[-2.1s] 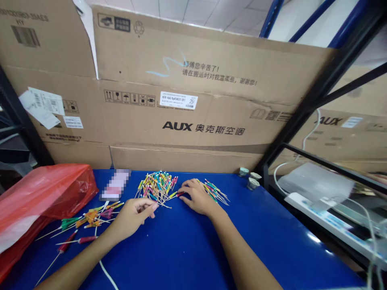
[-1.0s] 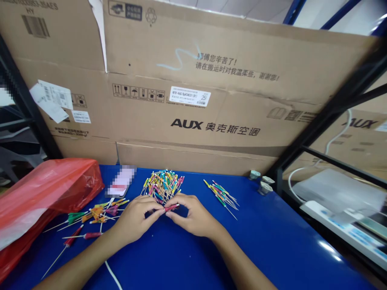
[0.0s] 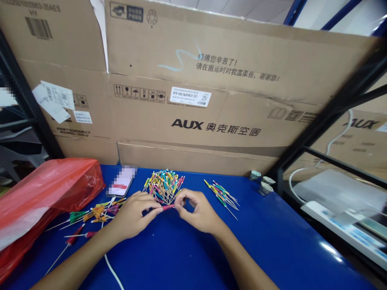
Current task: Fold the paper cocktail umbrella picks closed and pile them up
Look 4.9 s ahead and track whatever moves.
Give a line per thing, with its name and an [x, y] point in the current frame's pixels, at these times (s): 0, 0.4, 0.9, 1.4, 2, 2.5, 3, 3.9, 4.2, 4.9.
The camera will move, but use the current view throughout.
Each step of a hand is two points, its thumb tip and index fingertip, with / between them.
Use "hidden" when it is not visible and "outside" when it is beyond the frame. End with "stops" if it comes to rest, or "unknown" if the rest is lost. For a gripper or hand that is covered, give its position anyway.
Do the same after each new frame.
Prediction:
red paper cocktail umbrella: [166, 208] [156, 196] [167, 202] [167, 201] [167, 198] [167, 197] [159, 190] [169, 201] [165, 200] [158, 202]
left hand: [162, 210]/[165, 210] [158, 195]/[160, 197] [166, 208]/[167, 207] [165, 209]/[166, 208] [164, 204]/[163, 209] [164, 206]/[165, 209] [161, 199]/[165, 200] [166, 209]/[166, 215] [165, 207]/[167, 213] [159, 197]/[157, 198]
right hand: [176, 205]/[177, 206] [172, 220]/[169, 222] [166, 205]/[169, 208] [170, 205]/[171, 208] [173, 201]/[176, 208] [173, 200]/[174, 204] [168, 203]/[162, 199] [169, 203]/[165, 202] [167, 203]/[164, 209] [158, 211]/[156, 215]

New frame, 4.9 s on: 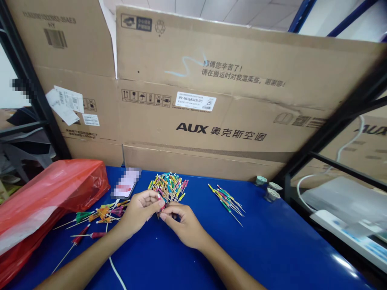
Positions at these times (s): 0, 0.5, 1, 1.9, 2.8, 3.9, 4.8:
red paper cocktail umbrella: [162, 205] [162, 203] [159, 200] [168, 213] [168, 210] [173, 202] [209, 183]
left hand: [164, 200]/[162, 201] [165, 206]/[163, 211] [164, 203]/[156, 208] [172, 220]/[168, 222] [171, 216]/[169, 216] [171, 215]/[171, 217] [165, 203]/[167, 204]
right hand: [163, 214]/[160, 218] [165, 213]/[160, 221] [172, 224]/[168, 227] [177, 207]/[174, 208] [170, 207]/[170, 208] [173, 202]/[173, 204] [207, 185]/[206, 184]

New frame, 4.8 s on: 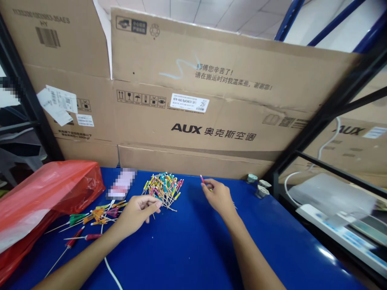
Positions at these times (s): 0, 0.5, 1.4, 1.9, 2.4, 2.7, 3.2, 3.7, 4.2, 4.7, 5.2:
yellow paper cocktail umbrella: [177, 197] [177, 197] [175, 207] [170, 209] [166, 207] [158, 194] [161, 201] [165, 201] [164, 199] [162, 194] [165, 201]
left hand: [160, 202]/[162, 203] [164, 211]/[165, 213] [160, 208]/[164, 204] [160, 213]/[165, 211] [159, 210]/[163, 209] [156, 200]/[157, 203] [163, 207]/[162, 209] [164, 207]/[163, 212] [162, 204]/[164, 211] [159, 199]/[160, 205] [163, 207]/[162, 212]
right hand: [201, 183]/[201, 183] [195, 190]/[193, 186] [175, 208]/[174, 208] [168, 211]/[165, 209] [174, 205]/[174, 205] [173, 211]/[171, 213] [168, 203]/[166, 203] [170, 204]/[170, 210] [170, 203]/[170, 206] [172, 200]/[170, 202] [167, 203]/[160, 201]

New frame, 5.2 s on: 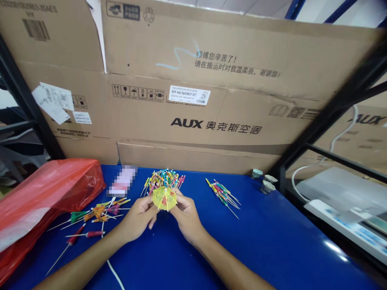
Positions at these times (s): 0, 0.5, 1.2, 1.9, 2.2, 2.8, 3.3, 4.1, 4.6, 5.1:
yellow paper cocktail umbrella: [164, 198] [172, 196] [160, 201] [158, 199] [156, 197] [161, 208] [162, 208] [168, 203] [167, 197] [175, 190]
left hand: [163, 204]/[162, 209] [166, 206]/[169, 210] [157, 193]/[160, 190] [161, 202]/[157, 203] [160, 200]/[155, 202] [165, 213]/[160, 212] [165, 214]/[162, 213] [168, 215]/[171, 211] [165, 211]/[167, 212] [166, 209]/[168, 204]
right hand: [166, 201]/[160, 198] [172, 198]/[168, 195] [161, 202]/[161, 209] [162, 206]/[160, 213] [173, 216]/[167, 218] [172, 197]/[168, 199] [168, 205]/[164, 202] [171, 195]/[172, 198] [166, 201]/[168, 207] [174, 192]/[174, 197]

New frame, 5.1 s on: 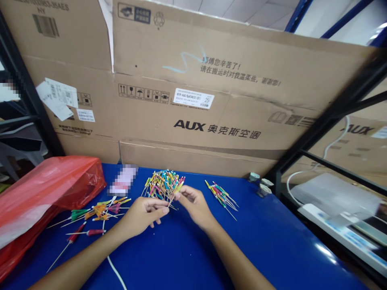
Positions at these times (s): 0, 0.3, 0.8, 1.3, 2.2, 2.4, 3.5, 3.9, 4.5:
yellow paper cocktail umbrella: [177, 191] [211, 181] [211, 185] [211, 188] stops
pink paper cocktail umbrella: [183, 180] [183, 180] [183, 180] [183, 180] [185, 188] [186, 184] [170, 202] [168, 204] [167, 201]
left hand: [167, 209]/[169, 204] [163, 203]/[165, 202] [164, 204]/[165, 205] [167, 207]/[167, 209] [166, 208]/[166, 211] [165, 207]/[167, 207] [163, 204]/[164, 204] stops
right hand: [176, 192]/[176, 197] [208, 180]/[212, 188] [210, 180]/[212, 184] [183, 193]/[183, 185] [190, 194]/[186, 182] [190, 188]/[187, 177] [167, 207]/[164, 201] [169, 203]/[170, 202] [174, 198]/[175, 198]

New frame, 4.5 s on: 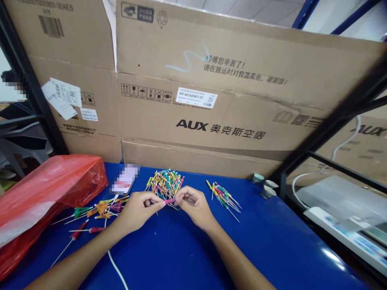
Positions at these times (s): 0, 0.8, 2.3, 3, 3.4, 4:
pink paper cocktail umbrella: [169, 201] [171, 196] [170, 196] [166, 190] [172, 200] [173, 197]
left hand: [164, 202]/[164, 205] [168, 203]/[167, 204] [166, 200]/[168, 206] [165, 196]/[169, 197] [170, 206]/[174, 207] [169, 201]/[168, 209]
right hand: [177, 198]/[178, 198] [172, 201]/[171, 202] [175, 200]/[175, 204] [169, 200]/[161, 195] [171, 203]/[168, 200] [172, 199]/[167, 201]

